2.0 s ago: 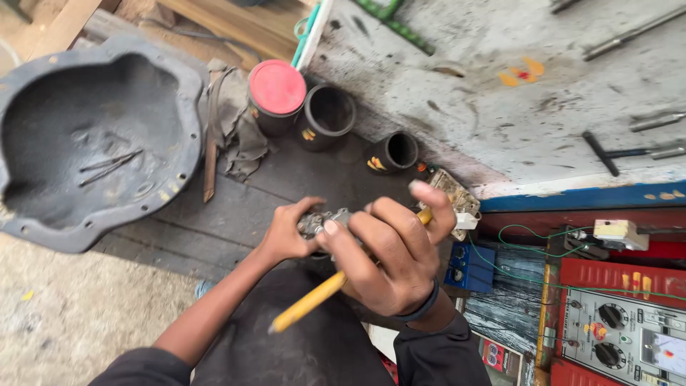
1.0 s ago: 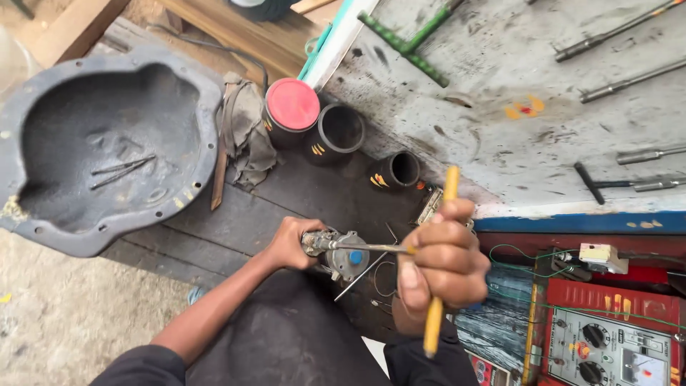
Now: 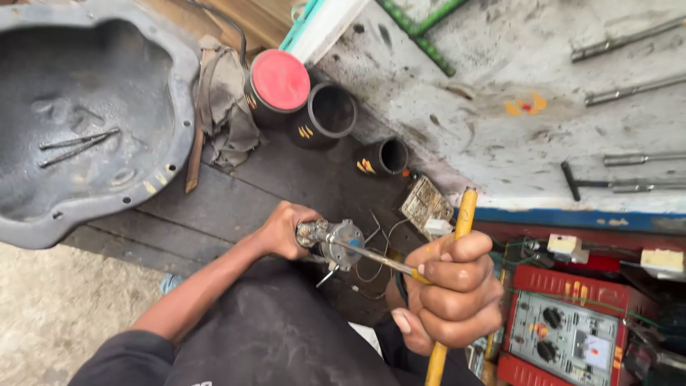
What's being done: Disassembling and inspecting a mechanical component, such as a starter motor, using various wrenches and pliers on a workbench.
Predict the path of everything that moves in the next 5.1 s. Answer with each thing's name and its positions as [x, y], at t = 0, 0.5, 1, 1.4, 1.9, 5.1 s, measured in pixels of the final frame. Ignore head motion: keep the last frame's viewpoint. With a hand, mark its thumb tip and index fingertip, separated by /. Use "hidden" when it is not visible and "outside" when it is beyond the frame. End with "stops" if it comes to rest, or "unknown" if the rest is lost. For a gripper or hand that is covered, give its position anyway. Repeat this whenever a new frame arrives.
starter motor with blue cap: [332, 242] [332, 229] [345, 250] [341, 219] [339, 229] [322, 225]
yellow T-handle socket wrench: [402, 268] [405, 272] [395, 306] [404, 309] [405, 288] [650, 97]
left hand: [307, 247]/[321, 225] [306, 243]/[318, 221] [311, 267]/[328, 246] [314, 237]/[321, 218] [315, 243]/[325, 209] [285, 239]/[277, 201]
right hand: [396, 314]/[420, 314] [392, 285]/[417, 285] [426, 238]/[436, 249] [472, 323]/[467, 331] [435, 287]/[419, 300] unknown

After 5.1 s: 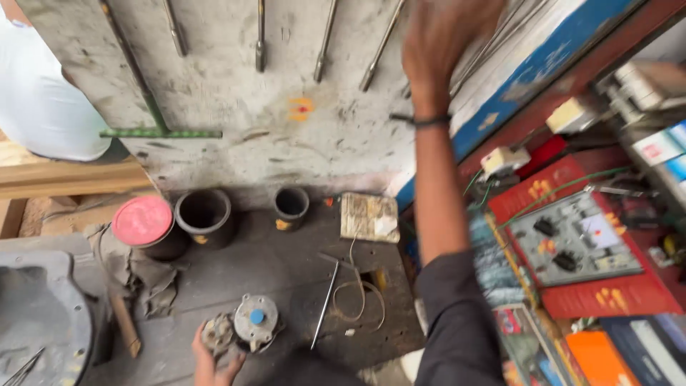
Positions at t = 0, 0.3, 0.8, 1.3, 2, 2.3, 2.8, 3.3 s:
starter motor with blue cap: [244, 324] [251, 324] [251, 324] [241, 337] [230, 341] [229, 343] [217, 340] [230, 336]
yellow T-handle socket wrench: hidden [456, 59] [343, 262] [267, 294] [267, 310] [248, 308] [170, 312] [187, 340]
left hand: [244, 357]/[215, 327] [242, 379]/[206, 348] [226, 360]/[191, 329] [215, 357]/[199, 331] [214, 355]/[208, 330] [216, 349]/[208, 331] [213, 350]/[202, 328] [224, 353]/[221, 325]

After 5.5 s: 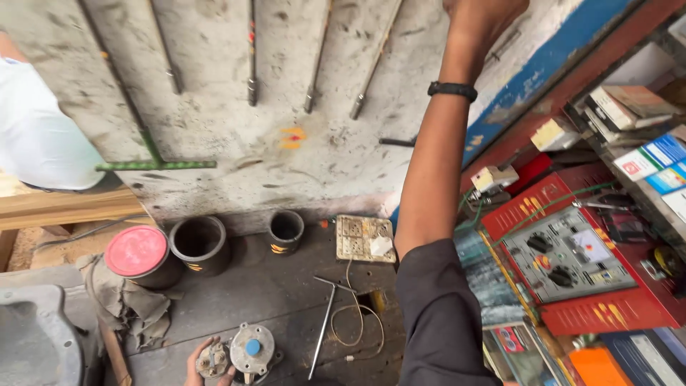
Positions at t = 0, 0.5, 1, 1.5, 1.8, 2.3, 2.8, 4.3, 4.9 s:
starter motor with blue cap: [242, 353] [239, 351] [212, 356] [212, 356] [212, 356] [212, 356] [212, 356] [238, 329] [231, 326]
silver ring spanner: hidden hidden hidden hidden outside outside outside [223, 349] [222, 341]
left hand: [232, 363]/[207, 339] [235, 364]/[193, 340] outside outside outside outside outside [200, 339]/[205, 329] [180, 320]/[193, 310]

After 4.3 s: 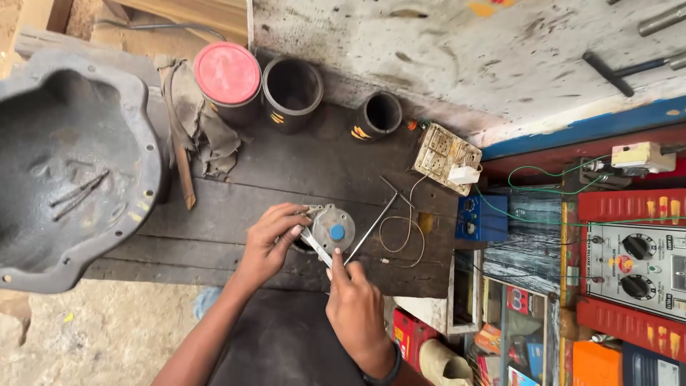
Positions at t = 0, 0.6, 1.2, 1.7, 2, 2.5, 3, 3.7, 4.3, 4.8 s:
starter motor with blue cap: [325, 229] [313, 220] [322, 235] [309, 232] [309, 232] [309, 232] [306, 225] [279, 256] [217, 266] [240, 254]
silver ring spanner: [319, 251] [317, 241] [329, 250] [324, 254] [330, 264] [335, 282] [326, 256] [313, 282] [263, 280] [275, 274]
left hand: [298, 231]/[304, 222] [283, 204]/[291, 195] [293, 212]/[292, 202] [304, 283]/[297, 270] [366, 310]/[377, 278] [337, 294]/[336, 283] [297, 239]/[303, 204] [256, 259]/[264, 233] [210, 256]/[212, 246] [247, 253]/[238, 221]
right hand: [331, 280]/[333, 255] [350, 300]/[341, 253] [371, 290]/[354, 258] [357, 303]/[347, 262] [362, 313]/[353, 269] [363, 328]/[356, 285] [351, 296]/[352, 264] [336, 329]/[340, 299] [266, 304]/[269, 288] [271, 299]/[275, 287]

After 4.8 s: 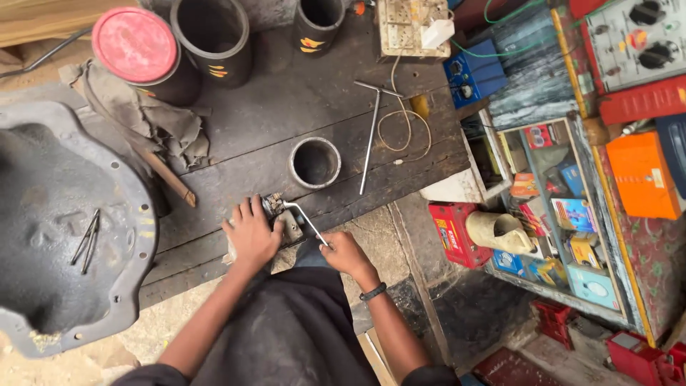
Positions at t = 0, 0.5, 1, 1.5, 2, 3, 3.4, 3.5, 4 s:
starter motor with blue cap: [273, 225] [276, 227] [287, 258] [267, 231] [258, 242] [334, 191] [312, 165] [315, 169] [324, 160]
silver ring spanner: [312, 226] [313, 226] [323, 261] [308, 220] [316, 239] [404, 207] [366, 163] [367, 168] [368, 190]
left hand: [279, 220]/[255, 198] [281, 207]/[261, 197] [283, 217]/[261, 209] [274, 207]/[254, 193] [252, 227]/[252, 206] [319, 198]/[318, 164] [309, 174]/[301, 149] [310, 175]/[302, 151] [319, 180]/[302, 142]
right hand: [321, 247]/[318, 236] [324, 248]/[321, 243] [315, 236]/[317, 240] [318, 237]/[317, 224] [298, 257]/[302, 242] [374, 205]/[381, 182] [358, 167]/[364, 126] [360, 166]/[365, 125] [382, 218]/[374, 191]

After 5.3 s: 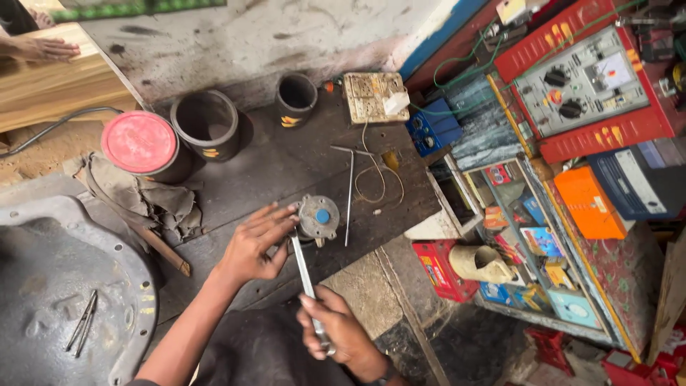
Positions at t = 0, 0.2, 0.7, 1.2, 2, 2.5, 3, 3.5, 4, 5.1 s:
starter motor with blue cap: [311, 219] [312, 220] [307, 220] [307, 220] [304, 220] [311, 225] [307, 226] [313, 228] [306, 232] [291, 227]
silver ring spanner: [308, 287] [333, 269] [295, 169] [271, 269] [281, 169] [292, 291] [317, 183] [282, 284] [322, 182] [323, 172]
left hand: [280, 241]/[295, 219] [279, 245]/[291, 221] [268, 234]/[262, 199] [249, 228]/[267, 209] [271, 231]/[277, 216] [275, 237]/[280, 222] [273, 238]/[279, 221] [273, 240]/[280, 224] [277, 243]/[283, 228] [278, 239]/[281, 220]
right hand: [308, 299]/[303, 298] [350, 284]/[348, 276] [283, 128]/[289, 110] [237, 350]/[221, 337] [271, 139]/[271, 130] [284, 338]/[283, 328] [326, 155]/[331, 140] [276, 310]/[270, 304] [320, 183]/[321, 168] [304, 196]/[311, 194]

